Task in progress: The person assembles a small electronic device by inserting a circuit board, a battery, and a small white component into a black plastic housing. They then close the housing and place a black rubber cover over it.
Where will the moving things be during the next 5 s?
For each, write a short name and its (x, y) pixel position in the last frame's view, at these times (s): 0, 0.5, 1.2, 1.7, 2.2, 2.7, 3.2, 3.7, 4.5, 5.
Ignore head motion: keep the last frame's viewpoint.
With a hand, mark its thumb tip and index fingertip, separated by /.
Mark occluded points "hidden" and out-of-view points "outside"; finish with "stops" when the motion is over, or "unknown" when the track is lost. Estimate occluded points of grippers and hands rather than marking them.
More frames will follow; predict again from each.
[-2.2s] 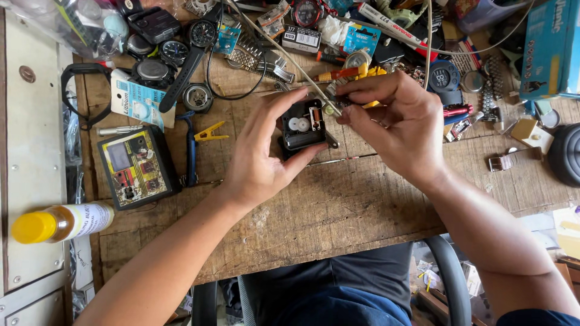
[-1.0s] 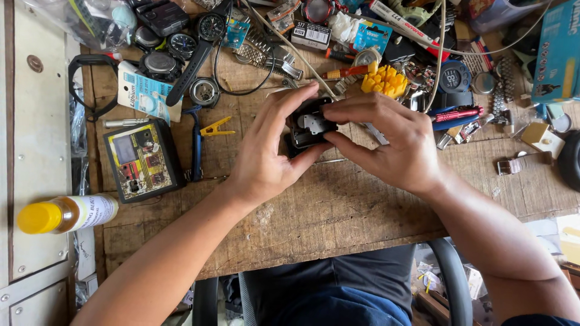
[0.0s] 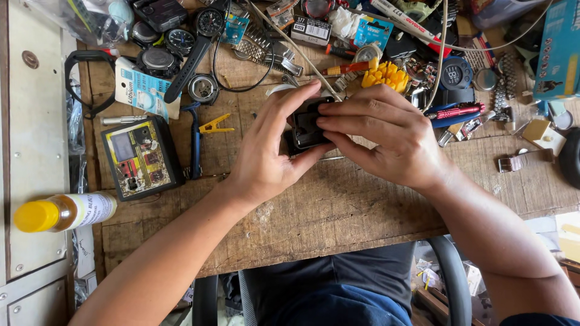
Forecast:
black plastic clock movement housing: (311, 124) (309, 122) (317, 125) (323, 119) (322, 120) (273, 76) stops
left hand: (331, 145)/(315, 88) (330, 144)/(305, 85) (339, 151)/(324, 133) (316, 122)/(311, 89) (319, 125)/(316, 108) (265, 82)/(254, 64) (262, 82)/(252, 68) (260, 83)/(248, 68) (262, 84)/(250, 69) (263, 87)/(251, 72)
right hand: (327, 132)/(322, 121) (327, 130)/(321, 119) (339, 129)/(336, 105) (342, 119)/(342, 99) (335, 122)/(339, 109) (322, 127)/(321, 121) (342, 109)/(345, 99) (302, 137)/(309, 131) (333, 112)/(335, 106) (321, 99)/(320, 94)

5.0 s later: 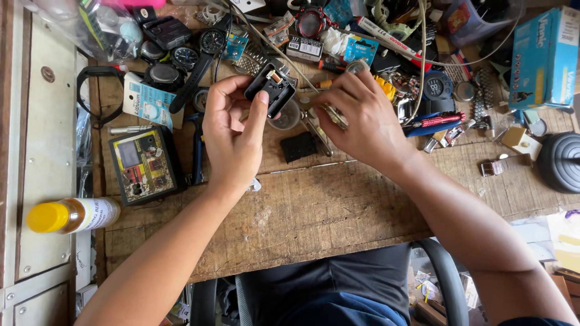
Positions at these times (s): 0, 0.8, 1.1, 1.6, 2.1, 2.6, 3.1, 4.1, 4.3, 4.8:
black plastic clock movement housing: (270, 90) (290, 100) (280, 93) (272, 89) (270, 89) (279, 93) (292, 106) (298, 106) stops
left hand: (263, 97)/(252, 83) (277, 108)/(270, 89) (268, 102)/(261, 83) (258, 98)/(250, 80) (257, 98)/(248, 79) (265, 99)/(256, 83) (280, 109)/(274, 92) (284, 110)/(278, 90) (290, 114)/(286, 92) (287, 112)/(283, 93)
right hand: (316, 108)/(314, 103) (332, 92)/(330, 86) (344, 92)/(351, 86) (321, 119)/(310, 119) (295, 124)/(297, 117) (308, 111)/(309, 106) (307, 99)/(307, 94) (329, 95)/(324, 85) (320, 107)/(322, 95) (348, 88)/(322, 74)

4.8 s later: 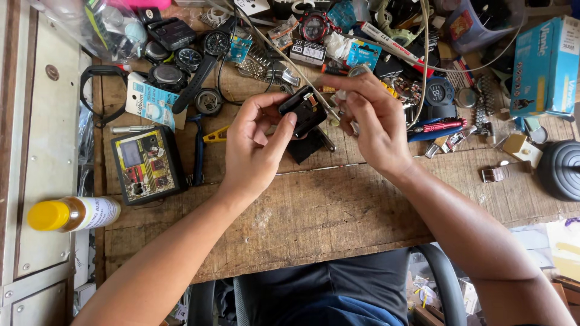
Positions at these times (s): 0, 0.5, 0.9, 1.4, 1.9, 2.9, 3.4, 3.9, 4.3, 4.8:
black plastic clock movement housing: (303, 111) (304, 113) (304, 118) (297, 121) (300, 121) (305, 120) (308, 121) (310, 118) (300, 117) (287, 108)
small white gear: (341, 95) (324, 102) (326, 105) (318, 115) (323, 111) (306, 114) (308, 116) (305, 117) (295, 114) (281, 107)
left hand: (290, 115)/(286, 97) (291, 119)/(287, 98) (297, 124)/(294, 100) (299, 123)/(293, 107) (310, 131)/(294, 101) (319, 145)/(304, 97) (321, 146)/(306, 96) (305, 131)/(306, 99) (293, 117)/(297, 97) (280, 106)/(279, 88)
right hand: (350, 93)/(325, 79) (323, 106)/(331, 84) (331, 111)/(332, 101) (325, 120)/(333, 113) (330, 117)/(336, 111) (315, 117)/(313, 117) (321, 119)/(315, 119) (359, 100)/(348, 97) (346, 125)/(338, 121) (344, 127)/(341, 124)

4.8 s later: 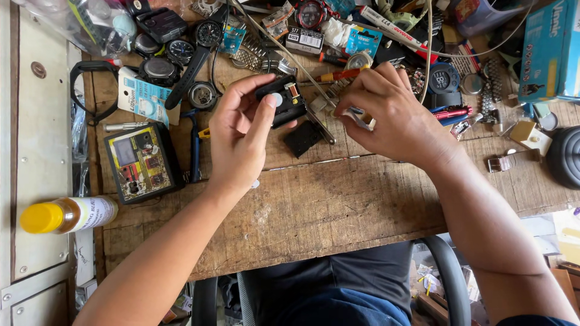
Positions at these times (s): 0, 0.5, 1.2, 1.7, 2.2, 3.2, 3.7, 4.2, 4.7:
black plastic clock movement housing: (282, 101) (277, 98) (286, 104) (296, 112) (297, 112) (275, 98) (295, 109) (302, 115) (301, 116)
small white gear: (275, 100) (270, 97) (280, 102) (293, 111) (294, 111) (269, 97) (290, 109) (299, 114) (298, 114)
left hand: (274, 99)/(273, 80) (268, 98)/(270, 79) (277, 104)/(278, 84) (292, 111)/(292, 92) (293, 112)/(292, 93) (268, 97)/(265, 79) (291, 112)/(290, 92) (297, 115)/(298, 96) (296, 115)/(297, 96)
right hand: (343, 119)/(340, 116) (335, 121)/(332, 100) (334, 110)/(340, 104) (314, 125)/(318, 107) (325, 113)/(337, 94) (325, 128)/(325, 124) (325, 111)/(325, 109) (319, 113)/(321, 113) (325, 110)/(329, 111)

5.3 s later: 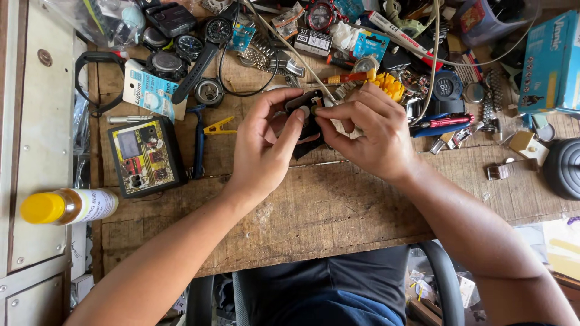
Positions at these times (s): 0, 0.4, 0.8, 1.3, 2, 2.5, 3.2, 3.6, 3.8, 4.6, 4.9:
small yellow-green gear: hidden hidden hidden (361, 89) (342, 107) (324, 117) (316, 118) stops
left hand: (303, 114)/(304, 93) (296, 113)/(303, 94) (293, 111)/(302, 93) (292, 110)/(302, 93) (296, 111)/(303, 96) (299, 113)/(305, 96) (301, 116)/(308, 98) (306, 119)/(306, 98) (315, 125)/(307, 98) (312, 119)/(308, 96) (310, 120)/(305, 98)
right hand: (317, 116)/(320, 111) (319, 116)/(319, 112) (329, 115)/(322, 108) (361, 97)/(367, 77) (347, 107)/(343, 96) (330, 119)/(333, 105) (320, 122)/(323, 108) (335, 106)/(332, 101) (334, 113)/(331, 107) (323, 120)/(320, 108) (324, 120)/(320, 104)

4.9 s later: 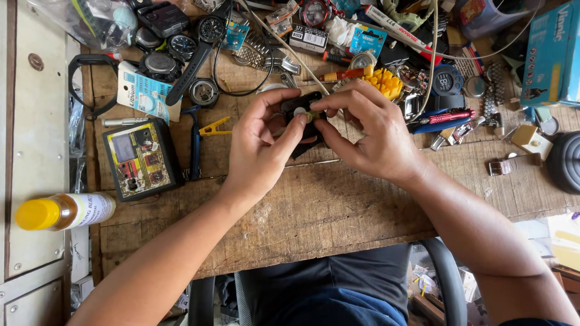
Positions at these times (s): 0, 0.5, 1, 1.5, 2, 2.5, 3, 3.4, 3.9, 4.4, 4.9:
black plastic clock movement housing: (304, 114) (303, 110) (313, 99) (313, 100) (316, 100) (317, 101) (318, 101) (297, 81) (235, 57) (254, 72) (278, 84)
flat black cover plate: (304, 149) (304, 149) (304, 149) (304, 149) (304, 149) (304, 149) (304, 149) (304, 149) (304, 149) (301, 145) (357, 78)
small white gear: (300, 113) (300, 105) (304, 93) (304, 93) (306, 93) (307, 94) (309, 94) (286, 79) (226, 57) (246, 69) (270, 82)
small yellow-green gear: hidden (316, 108) (321, 94) (321, 93) (323, 94) (324, 94) (325, 96) (304, 75) (242, 50) (262, 65) (285, 79)
small yellow-green gear: (308, 117) (308, 108) (313, 93) (314, 93) (315, 94) (317, 95) (318, 96) (296, 79) (235, 55) (256, 70) (279, 83)
left hand: (305, 119)/(299, 97) (291, 111)/(298, 91) (298, 112)/(301, 86) (297, 112)/(302, 88) (299, 113)/(304, 85) (300, 116)/(305, 87) (300, 116)/(305, 85) (284, 107)/(283, 64) (229, 77)/(209, 37) (240, 83)/(237, 49) (260, 97)/(263, 62)
right hand: (319, 119)/(314, 103) (323, 115)/(318, 96) (332, 115)/(326, 86) (330, 114)/(324, 84) (331, 118)/(325, 83) (335, 118)/(332, 83) (333, 120)/(328, 83) (340, 101)/(341, 70) (329, 125)/(307, 114) (309, 163)/(298, 130) (366, 95)/(373, 64)

